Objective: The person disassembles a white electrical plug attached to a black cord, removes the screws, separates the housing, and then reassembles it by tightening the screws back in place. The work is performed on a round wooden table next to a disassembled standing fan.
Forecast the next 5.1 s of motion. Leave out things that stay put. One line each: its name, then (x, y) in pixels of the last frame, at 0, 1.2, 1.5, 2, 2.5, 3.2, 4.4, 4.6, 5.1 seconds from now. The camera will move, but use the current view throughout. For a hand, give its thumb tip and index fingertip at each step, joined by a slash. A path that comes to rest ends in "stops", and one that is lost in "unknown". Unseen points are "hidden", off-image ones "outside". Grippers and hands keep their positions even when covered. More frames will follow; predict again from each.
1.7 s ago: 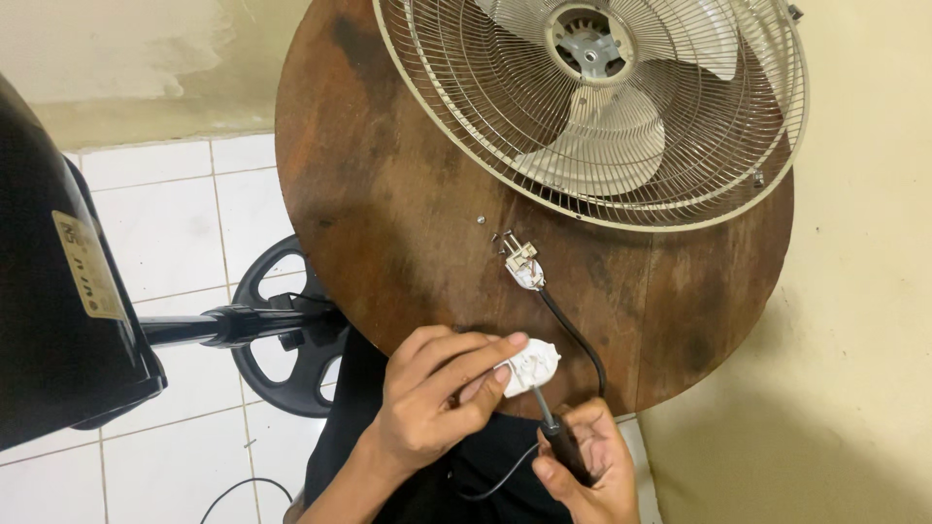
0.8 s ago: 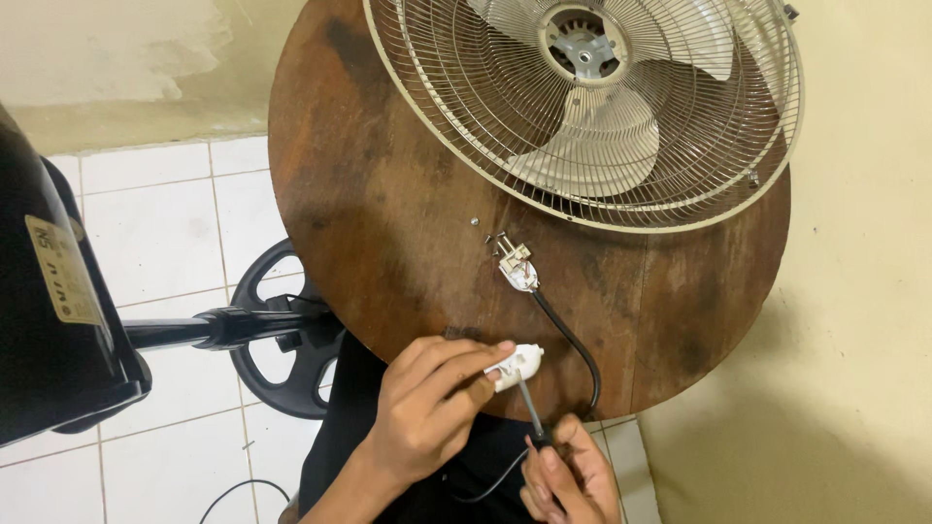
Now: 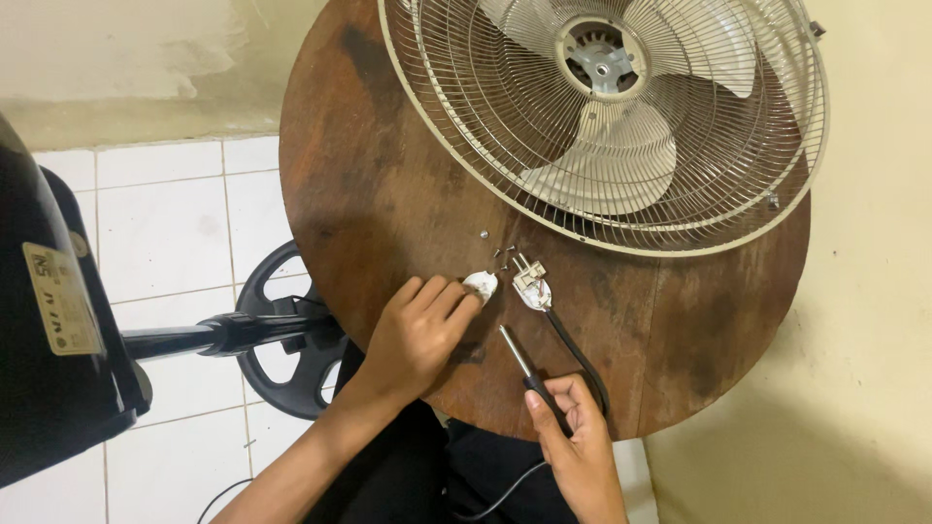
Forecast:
black-handled screwdriver: (534, 383) (523, 376) (514, 353) (500, 340) (498, 344) (494, 339) (511, 349) (511, 350) (522, 354)
white plug cover: (479, 287) (459, 271) (461, 277) (465, 281) (463, 282) (460, 279) (453, 272) stops
left hand: (464, 317)/(471, 299) (444, 283)/(444, 270) (448, 288)/(447, 277) (450, 298)/(450, 288) (449, 299)/(451, 290) (446, 297)/(448, 288) (439, 289)/(438, 282) (442, 293)/(443, 284) (446, 294)/(441, 284)
right hand: (531, 400)/(534, 398) (521, 394)/(527, 383) (509, 369)/(514, 361) (506, 354)/(506, 363) (493, 358)/(506, 365) (500, 346)/(495, 342) (503, 364)/(511, 347) (506, 366)/(514, 347) (524, 368)/(531, 347)

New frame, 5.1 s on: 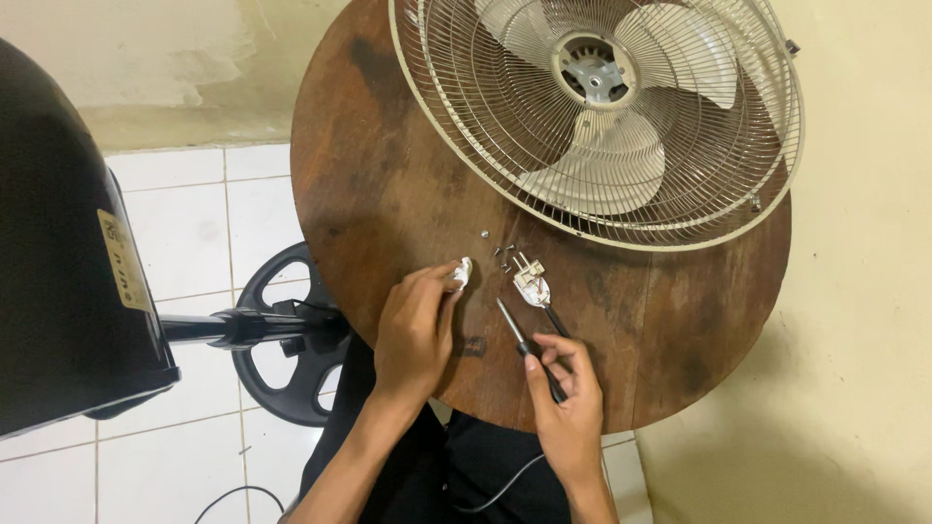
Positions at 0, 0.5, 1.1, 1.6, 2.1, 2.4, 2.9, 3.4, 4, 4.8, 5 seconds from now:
black-handled screwdriver: (529, 351) (606, 309) (595, 295) (595, 295) (595, 295) (595, 295) (595, 295) (599, 297) (641, 319) (631, 299) (629, 299)
white plug cover: (460, 274) (457, 281) (453, 280) (464, 289) (463, 296) (464, 296) (465, 296) (469, 285) stops
white plug with black cord: (532, 285) (532, 285) (532, 285) (532, 285) (532, 285) (532, 285) (532, 285) (532, 285) (549, 295) stops
left hand: (457, 292)/(453, 283) (460, 289)/(452, 276) (454, 283)/(450, 267) (469, 305)/(462, 288) (464, 309)/(461, 291) (474, 304)/(463, 292) (475, 298)/(462, 286) (527, 315)/(519, 269) (564, 308)/(565, 265) stops
right hand: (531, 364)/(537, 344) (597, 340)/(597, 317) (568, 350)/(578, 332) (527, 356)/(532, 337) (530, 353)/(535, 335) (530, 352)/(535, 335) (558, 354)/(566, 337) (591, 321)/(608, 307) (664, 344)/(667, 328) (652, 306)/(667, 295) (650, 306)/(664, 294)

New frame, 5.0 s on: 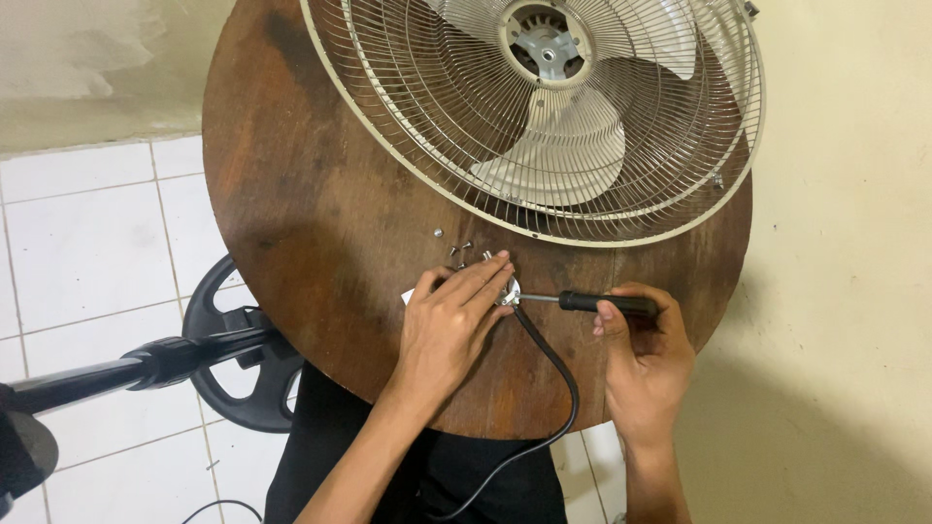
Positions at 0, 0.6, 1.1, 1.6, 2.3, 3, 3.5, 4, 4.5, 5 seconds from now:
black-handled screwdriver: (581, 301) (579, 299) (566, 296) (561, 296) (561, 294) (585, 285) (598, 309) (585, 301) (565, 292) (561, 298)
left hand: (510, 311)/(509, 267) (510, 312)/(508, 268) (508, 312)/(509, 269) (507, 310)/(506, 267) (506, 309)/(507, 267) (521, 318)/(527, 273) (509, 312)/(514, 273) stops
right hand: (603, 307)/(618, 293) (598, 306)/(612, 290) (576, 303)/(591, 286) (578, 308)/(583, 287) (577, 314)/(585, 284) (608, 301)/(617, 284) (640, 321)/(650, 306) (616, 308)/(624, 290) (583, 293)/(589, 264) (587, 311)/(590, 282)

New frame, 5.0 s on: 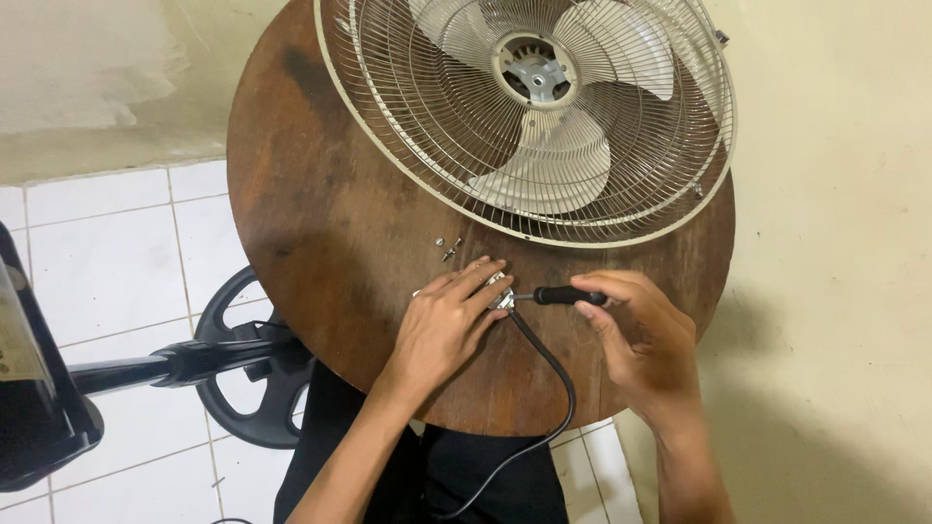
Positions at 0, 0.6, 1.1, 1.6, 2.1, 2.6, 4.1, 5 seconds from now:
left hand: (504, 314)/(507, 279) (506, 315)/(508, 280) (507, 316)/(508, 281) (508, 315)/(509, 280) (508, 315)/(509, 280) (508, 314)/(512, 281) outside (503, 311)/(503, 270)
right hand: (579, 307)/(581, 280) (563, 304)/(577, 279) (564, 298)/(576, 268) (558, 292)/(577, 258) (548, 298)/(567, 263) (563, 290)/(558, 271) (570, 294)/(567, 278) (568, 299)/(572, 269)

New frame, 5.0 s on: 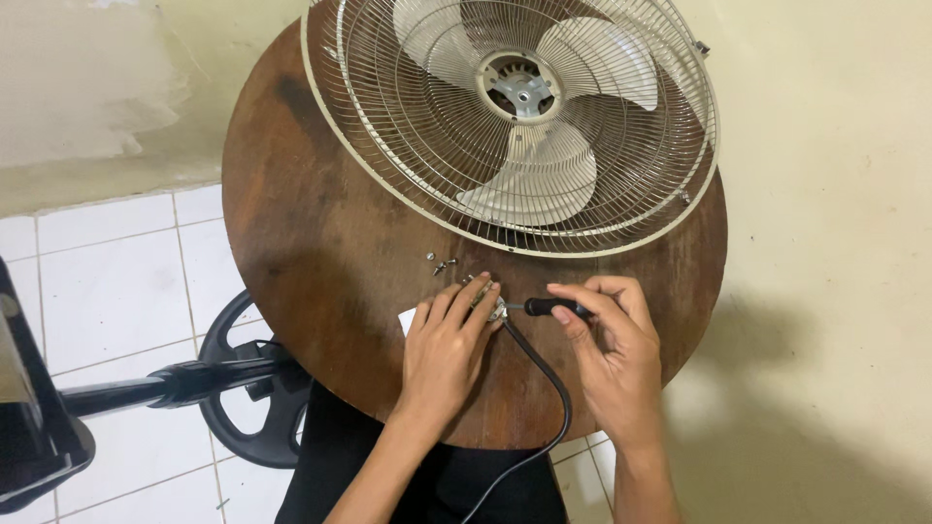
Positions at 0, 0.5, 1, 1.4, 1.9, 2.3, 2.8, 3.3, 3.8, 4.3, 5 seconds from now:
black-handled screwdriver: (543, 306) (539, 302) (540, 300) (544, 297) (568, 289) (549, 305) (540, 310) hidden hidden hidden hidden
right hand: (555, 312)/(558, 281) (554, 302)/(567, 273) (559, 304)/(575, 286) (560, 305)/(571, 282) (606, 289)/(609, 263) (515, 306)/(517, 291) (501, 311)/(497, 296) (505, 313)/(507, 301) (503, 311)/(507, 303) (507, 317)/(511, 296) (504, 313)/(501, 293)

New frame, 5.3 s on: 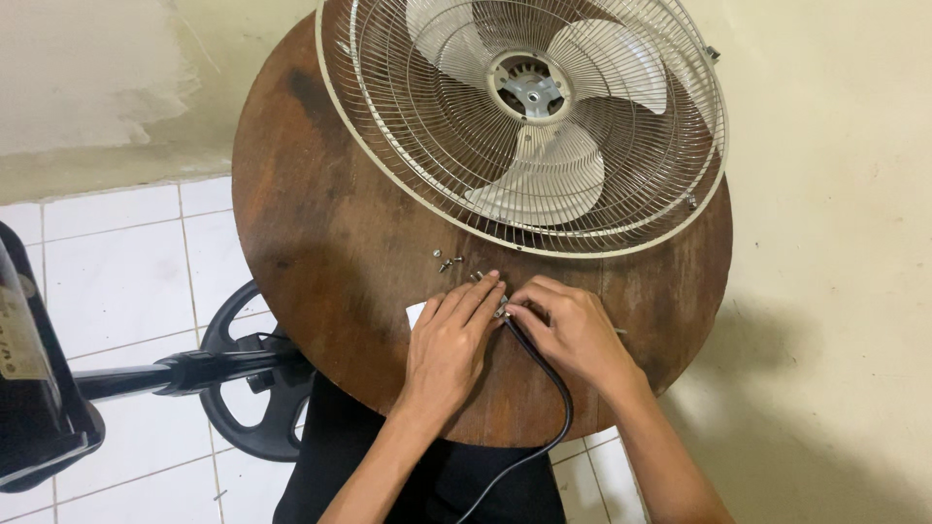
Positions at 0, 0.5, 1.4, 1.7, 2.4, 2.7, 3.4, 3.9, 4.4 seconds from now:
black-handled screwdriver: hidden (620, 324) hidden hidden (633, 305) (613, 283) (596, 263) stops
white plug with black cord: (498, 304) (498, 306) (494, 309) (492, 303) (477, 300) (433, 306) (448, 312) (474, 329) (480, 322)
small metal screw: hidden (624, 405) (603, 379) (576, 337) (502, 299) (475, 285) (473, 286) (514, 294) (498, 325)
left hand: (494, 322)/(497, 286) (494, 324)/(497, 286) (492, 327)/(493, 291) (492, 326)/(494, 291) (477, 323)/(481, 288) (438, 324)/(436, 290) (452, 335)/(452, 299) (476, 352)/(477, 317) (487, 352)/(481, 312)
right hand: (512, 311)/(514, 301) (578, 316)/(575, 298) (600, 385)/(604, 368) (576, 333)/(579, 316) (564, 295)/(559, 283) (554, 283)/(547, 263) (478, 296)/(479, 282) (519, 308)/(521, 299) (502, 331)/(504, 323)

